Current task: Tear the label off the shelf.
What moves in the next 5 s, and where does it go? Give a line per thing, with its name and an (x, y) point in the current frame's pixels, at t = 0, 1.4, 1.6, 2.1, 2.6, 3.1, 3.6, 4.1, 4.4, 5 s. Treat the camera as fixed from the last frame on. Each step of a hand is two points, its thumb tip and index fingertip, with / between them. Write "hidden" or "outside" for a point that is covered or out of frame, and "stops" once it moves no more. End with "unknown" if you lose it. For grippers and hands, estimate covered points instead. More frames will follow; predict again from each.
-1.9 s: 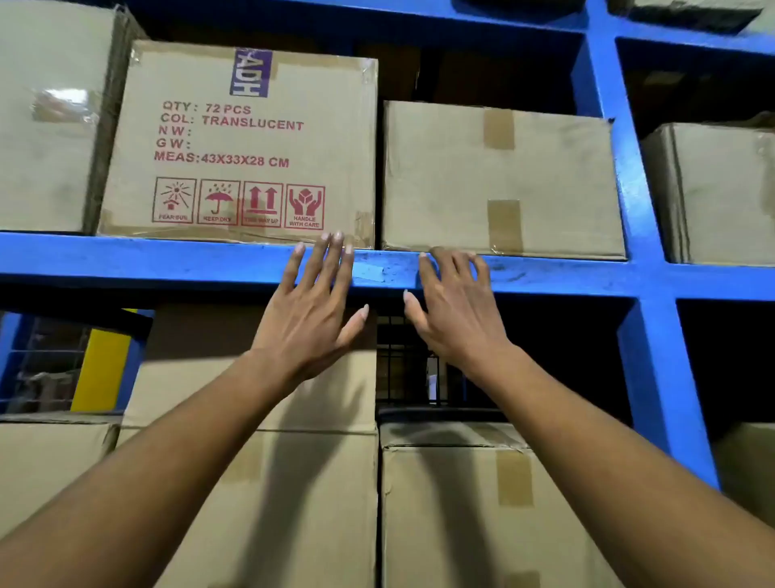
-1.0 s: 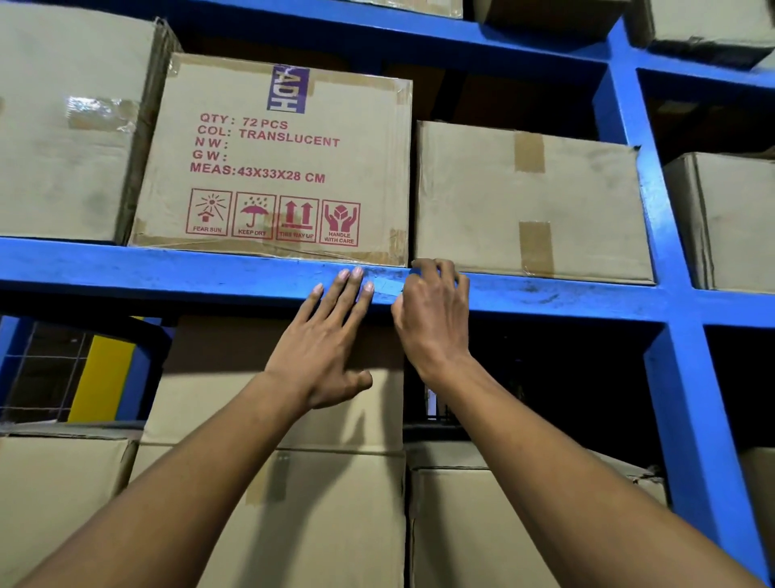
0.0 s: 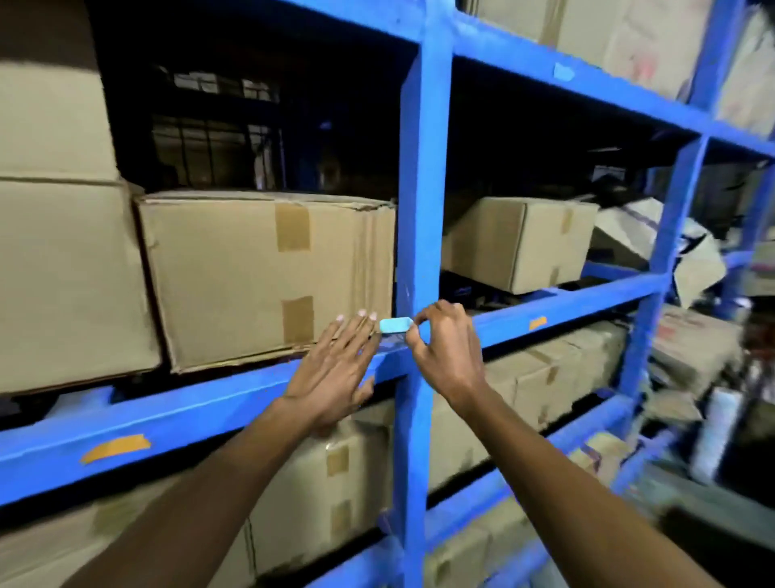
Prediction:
light blue label: (395, 325) outside outside outside outside stops
orange label: (116, 449) (116, 449) (116, 449) (116, 449) (116, 449) (116, 449) (103, 449) (240, 544) outside hidden
left hand: (372, 380)/(375, 328) (428, 482)/(398, 437) (424, 483)/(395, 438) (410, 480)/(394, 438) (241, 470)/(254, 415) (28, 522)/(25, 438) (19, 539)/(19, 441) (160, 587)/(191, 497) (339, 519)/(319, 467) (449, 459)/(405, 425)
right hand: (413, 326)/(416, 325) outside outside outside (307, 448)/(304, 458) (100, 478)/(166, 432) (107, 457)/(114, 453) (271, 554)/(251, 559) outside outside

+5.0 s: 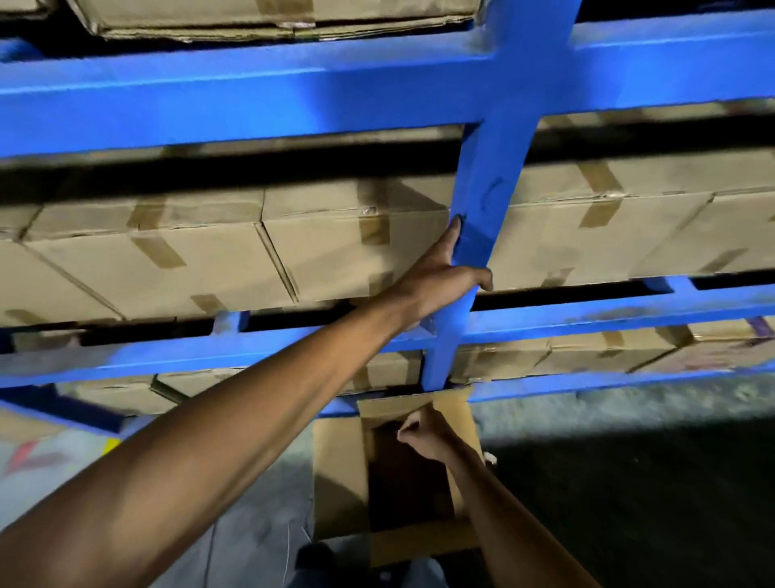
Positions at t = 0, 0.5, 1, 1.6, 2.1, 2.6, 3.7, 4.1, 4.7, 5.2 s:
left hand: (494, 286)/(462, 217) (490, 298)/(461, 225) (730, 130)/outside unknown
right hand: (397, 435)/(400, 437) (457, 410)/(455, 418) outside/(766, 147) unknown

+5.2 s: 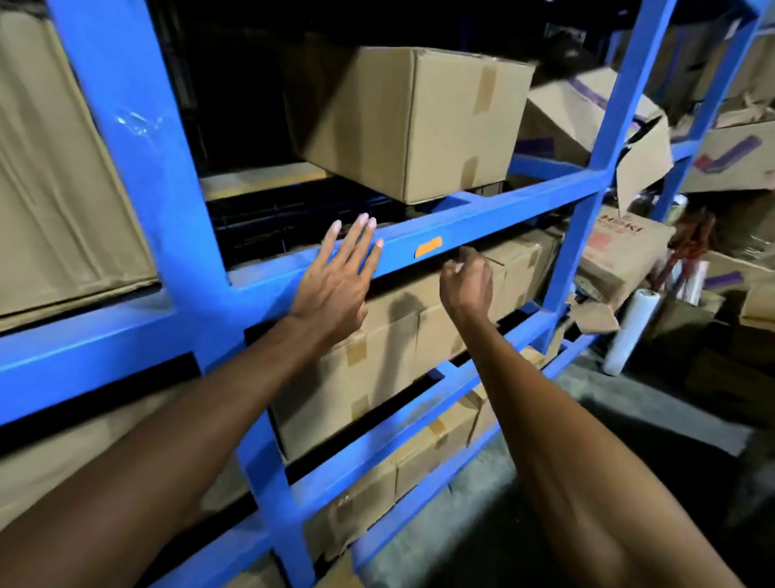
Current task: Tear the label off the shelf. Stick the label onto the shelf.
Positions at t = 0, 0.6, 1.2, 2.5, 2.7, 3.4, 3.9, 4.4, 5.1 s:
orange label: (427, 247) (428, 246) (351, 399) outside hidden hidden hidden hidden hidden
left hand: (359, 296)/(376, 235) (344, 300)/(370, 238) (252, 455)/(276, 397) (233, 507)/(250, 451) (259, 527)/(275, 463) outside unknown
right hand: (453, 264)/(457, 258) (434, 248)/(435, 248) (360, 399)/(361, 406) outside outside unknown

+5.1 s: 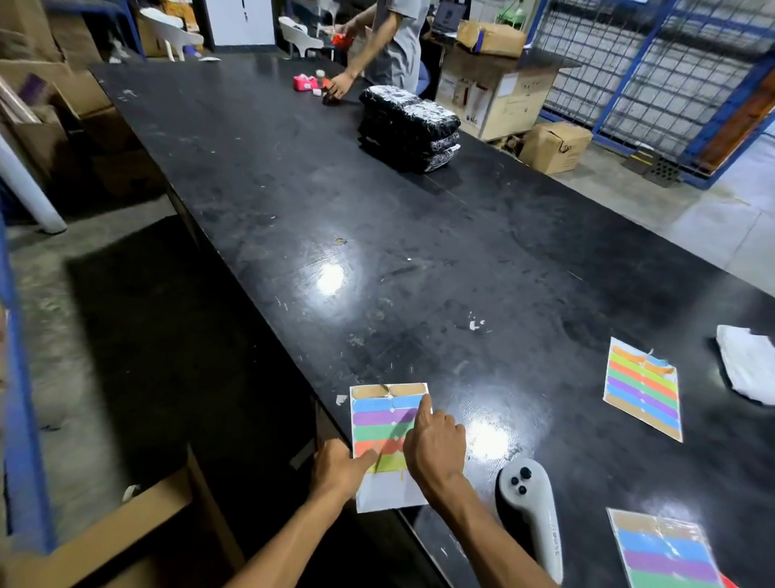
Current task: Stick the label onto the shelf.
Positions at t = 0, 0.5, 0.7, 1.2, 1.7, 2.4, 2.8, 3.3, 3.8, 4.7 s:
sheet of colored labels: (390, 446) (308, 371) (130, 352) outside hidden hidden hidden hidden hidden hidden
tan label: (369, 392) (273, 310) (11, 276) hidden hidden hidden hidden hidden hidden hidden
light blue label: (371, 404) (289, 319) (108, 290) outside hidden hidden hidden hidden hidden hidden
tan label: (407, 389) (331, 304) (164, 253) outside hidden hidden hidden hidden hidden hidden
left hand: (379, 449)/(358, 464) (283, 380)/(289, 370) (113, 346)/(120, 343) outside unknown
right hand: (423, 426)/(431, 391) (349, 348)/(338, 339) (193, 308)/(176, 294) outside unknown

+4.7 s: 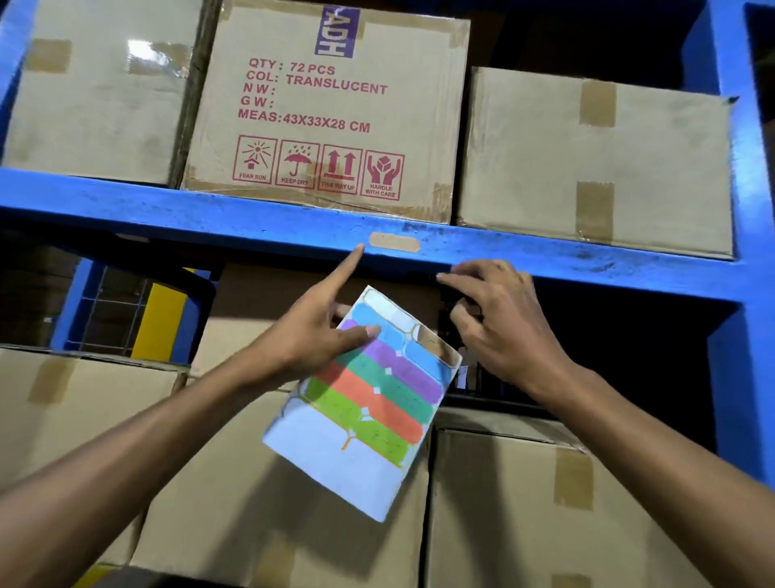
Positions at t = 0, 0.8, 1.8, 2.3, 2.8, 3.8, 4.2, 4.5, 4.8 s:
sheet of colored labels: (367, 402) (377, 526) outside outside outside outside outside outside outside
light blue label: (378, 323) (356, 411) (288, 572) outside outside outside outside outside outside
tan label: (437, 346) (460, 412) outside outside outside outside outside outside outside
left hand: (379, 328)/(364, 241) (350, 431)/(315, 301) outside/(267, 468) outside outside outside outside outside outside
right hand: (458, 303)/(436, 272) (433, 405)/(418, 381) (331, 540)/(331, 542) outside outside outside outside outside outside

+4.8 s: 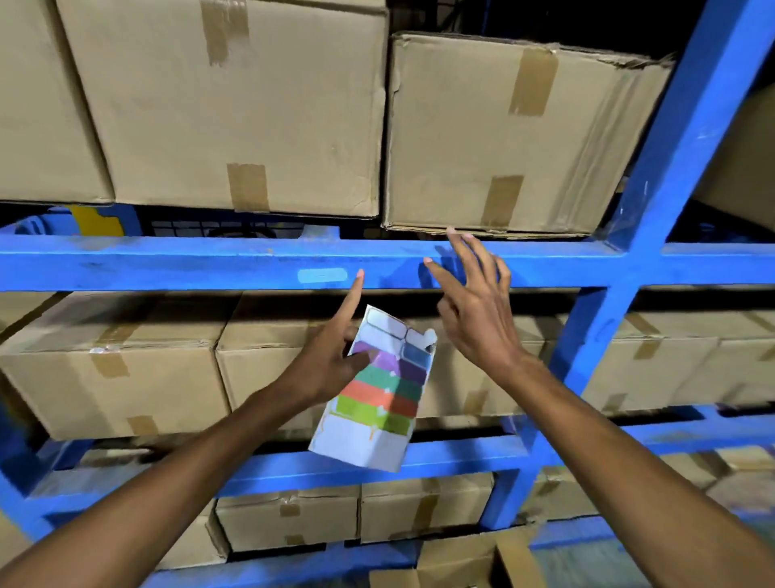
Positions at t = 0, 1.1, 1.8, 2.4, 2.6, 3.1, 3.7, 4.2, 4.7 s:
sheet of colored labels: (377, 390) outside outside outside outside outside outside outside outside
tan label: (421, 338) outside outside outside outside outside outside stops
left hand: (380, 348)/(361, 270) outside outside outside outside outside outside outside outside
right hand: (453, 298)/(432, 265) outside outside outside outside outside outside outside outside

